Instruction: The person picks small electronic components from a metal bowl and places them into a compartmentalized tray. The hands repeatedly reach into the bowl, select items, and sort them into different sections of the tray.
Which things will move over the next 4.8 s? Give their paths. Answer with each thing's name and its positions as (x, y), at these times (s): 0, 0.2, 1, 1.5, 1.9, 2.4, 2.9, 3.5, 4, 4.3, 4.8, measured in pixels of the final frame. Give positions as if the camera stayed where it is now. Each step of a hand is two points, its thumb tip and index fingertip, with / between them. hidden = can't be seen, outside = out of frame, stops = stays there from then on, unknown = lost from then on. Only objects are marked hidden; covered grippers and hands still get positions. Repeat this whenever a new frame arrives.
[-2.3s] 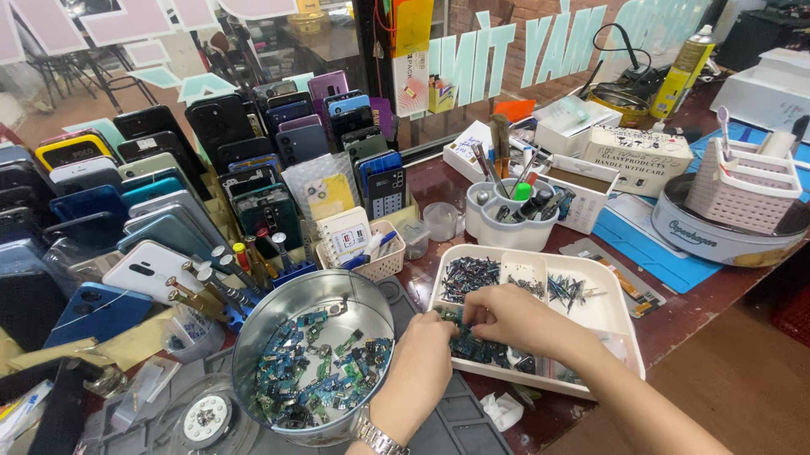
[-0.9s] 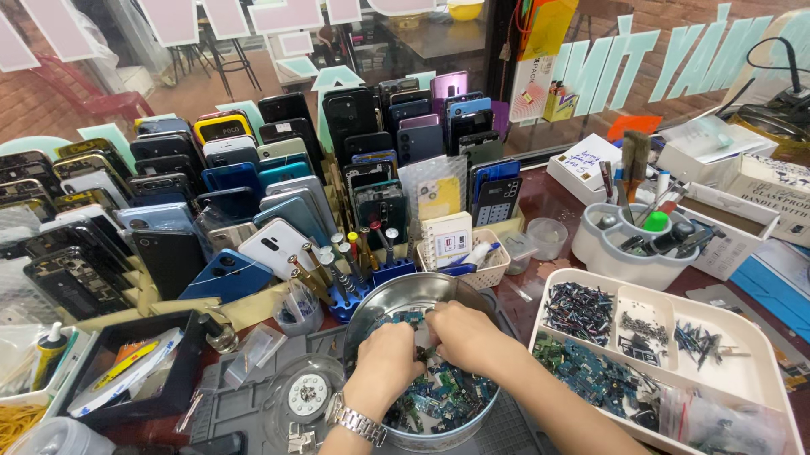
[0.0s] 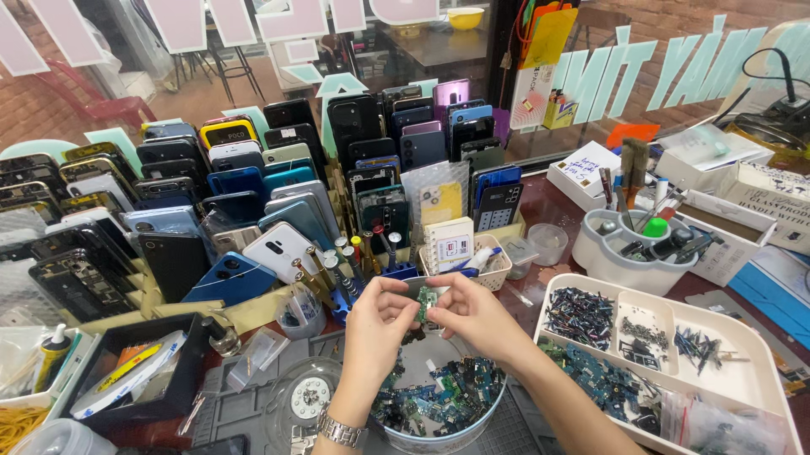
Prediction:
small green circuit boards: (427, 303) (430, 300) (517, 311) (584, 317) (567, 337) hidden hidden hidden hidden hidden hidden
left hand: (417, 304)/(407, 290) (422, 307)/(413, 288) (511, 330)/(502, 310) (571, 327)/(568, 312) (548, 355)/(558, 350) (524, 334)/(540, 328) (414, 316)/(425, 309) (411, 307)/(417, 301) (410, 308)/(416, 302) (404, 305)/(411, 297) (416, 320)/(418, 314)
right hand: (430, 314)/(427, 286) (433, 313)/(432, 301) (514, 325)/(500, 309) (595, 319)/(588, 301) (563, 343)/(565, 324) (542, 326)/(546, 312) (446, 382)/(435, 372) (428, 394)/(422, 375) (429, 352)/(424, 332) (430, 357)/(437, 335) (423, 340)/(431, 324)

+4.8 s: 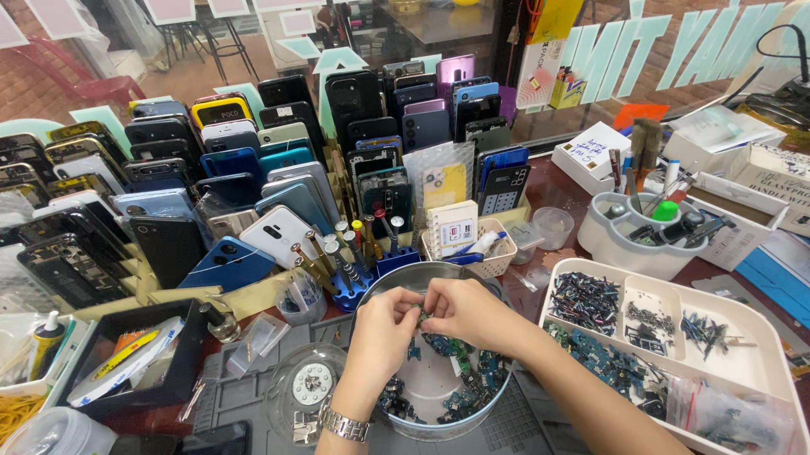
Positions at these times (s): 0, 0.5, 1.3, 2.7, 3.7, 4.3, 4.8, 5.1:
small dark green circuit boards: (420, 313) (420, 321) (425, 298) (559, 330) hidden hidden hidden hidden
left hand: (418, 309)/(420, 303) (414, 312)/(417, 307) (420, 305)/(413, 281) (558, 361)/(554, 358) (398, 295)/(405, 287) (396, 287)/(398, 273) (400, 291)/(388, 268) (400, 289)/(398, 274)
right hand: (426, 329)/(433, 314) (461, 365)/(454, 332) (428, 310)/(422, 286) (571, 343)/(566, 332) (431, 341)/(438, 326) (426, 322)/(427, 309) (431, 343)/(429, 326) (425, 296)/(423, 285)

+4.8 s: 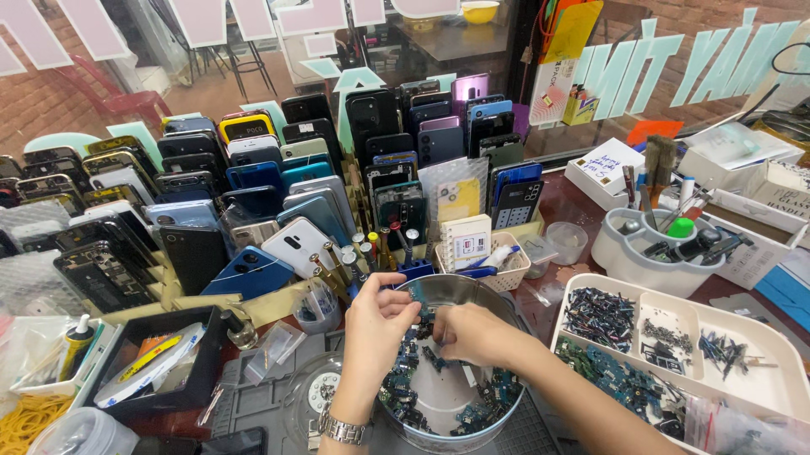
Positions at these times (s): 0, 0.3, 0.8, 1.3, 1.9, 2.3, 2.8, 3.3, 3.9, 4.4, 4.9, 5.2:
small blue circuit boards: (414, 293) (426, 298) (470, 309) (607, 339) (613, 355) (616, 360) hidden hidden hidden hidden hidden hidden
left hand: (416, 303)/(404, 280) (417, 301)/(414, 287) (467, 319)/(453, 291) (608, 369)/(609, 357) (624, 386)/(624, 380) (630, 392)/(628, 384) (620, 380)/(616, 371) (457, 302)/(455, 294) (416, 294)/(417, 283) (422, 297)/(422, 286) (428, 302)/(433, 296) (418, 296)/(435, 299)
right hand: (445, 356)/(444, 339) (440, 308)/(438, 298) (469, 308)/(463, 297) (599, 329)/(593, 321) (628, 361)/(626, 350) (630, 373)/(625, 359) (617, 350)/(621, 345) (497, 316)/(499, 307) (460, 320)/(458, 313) (457, 321)/(467, 300) (462, 325)/(464, 303) (465, 311)/(463, 296)

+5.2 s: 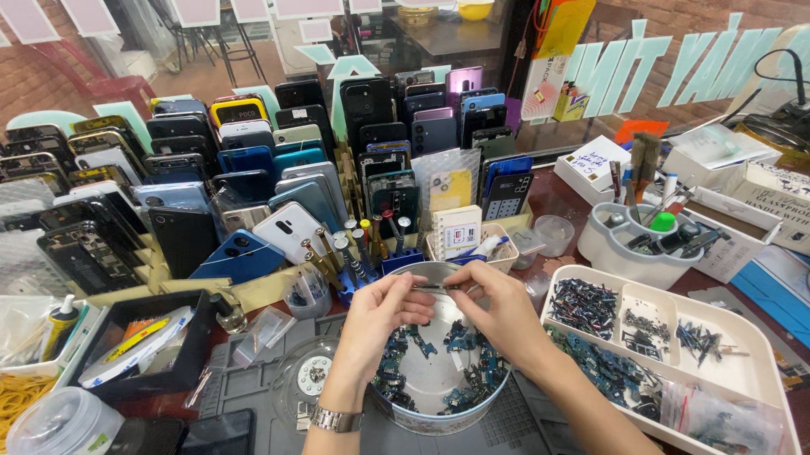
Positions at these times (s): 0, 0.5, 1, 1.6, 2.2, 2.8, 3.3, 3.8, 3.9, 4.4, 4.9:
silver and black phone speaker module: (432, 288) (435, 283) (441, 290) (447, 290) (652, 352) (649, 397) stops
left hand: (407, 280)/(425, 284) (418, 285)/(422, 276) (423, 293)/(425, 281) (424, 287)/(428, 271) (636, 364)/(628, 358) (638, 375)/(627, 369) (479, 296)/(475, 290) (398, 290)/(404, 283) (396, 290)/(403, 282) (405, 295)/(406, 283) (411, 296)/(412, 288)
right hand: (453, 295)/(452, 280) (454, 289)/(446, 272) (465, 284)/(452, 265) (470, 283)/(455, 278) (658, 330)/(646, 330) (651, 358)/(650, 349) (525, 314)/(520, 306) (427, 315)/(424, 304) (419, 314)/(416, 298) (418, 292)/(424, 288) (459, 345)/(443, 321)

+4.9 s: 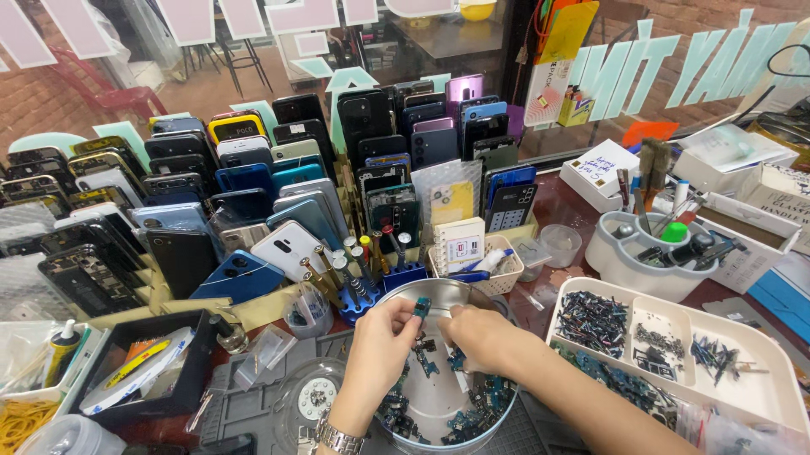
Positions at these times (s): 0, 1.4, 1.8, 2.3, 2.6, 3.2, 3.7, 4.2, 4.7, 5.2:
small teal circuit boards: (421, 307) (452, 303) (501, 305) (607, 339) (638, 351) (603, 369) hidden hidden hidden hidden
left hand: (418, 318)/(418, 310) (446, 307)/(446, 304) (493, 318)/(486, 308) (596, 347)/(583, 334) (616, 353)/(612, 336) (570, 368)/(582, 359) (580, 370)/(576, 367) (522, 340)/(530, 326) (379, 312)/(398, 295) (366, 311)/(379, 284)
right hand: (469, 367)/(452, 341) (460, 306)/(460, 303) (521, 312)/(517, 294) (623, 345)/(598, 305) (647, 355)/(635, 342) (629, 381)/(618, 362) (608, 373)/(608, 356) (556, 338)/(553, 325) (424, 370)/(419, 357) (406, 393)/(394, 353)

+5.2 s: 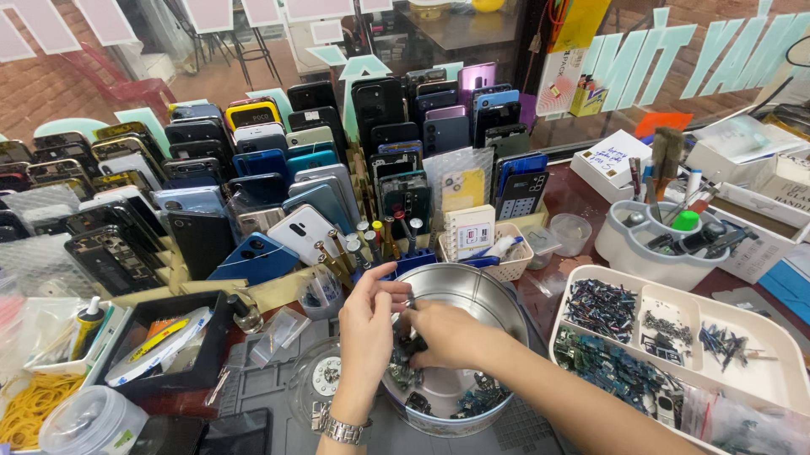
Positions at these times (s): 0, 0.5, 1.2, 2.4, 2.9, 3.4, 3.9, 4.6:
left hand: (382, 290)/(395, 265) (393, 286)/(402, 270) (454, 416)/(440, 387) (445, 346)/(441, 323) (435, 342)/(433, 317) (437, 335)/(436, 323) (443, 303)/(446, 290) (439, 293)/(441, 278)
right hand: (419, 370)/(407, 333) (448, 338)/(434, 320) (481, 383)/(487, 394) (484, 337)/(474, 323) (465, 330)/(452, 314) (460, 329)/(453, 313) (481, 277)/(483, 271) (473, 274)/(472, 272)

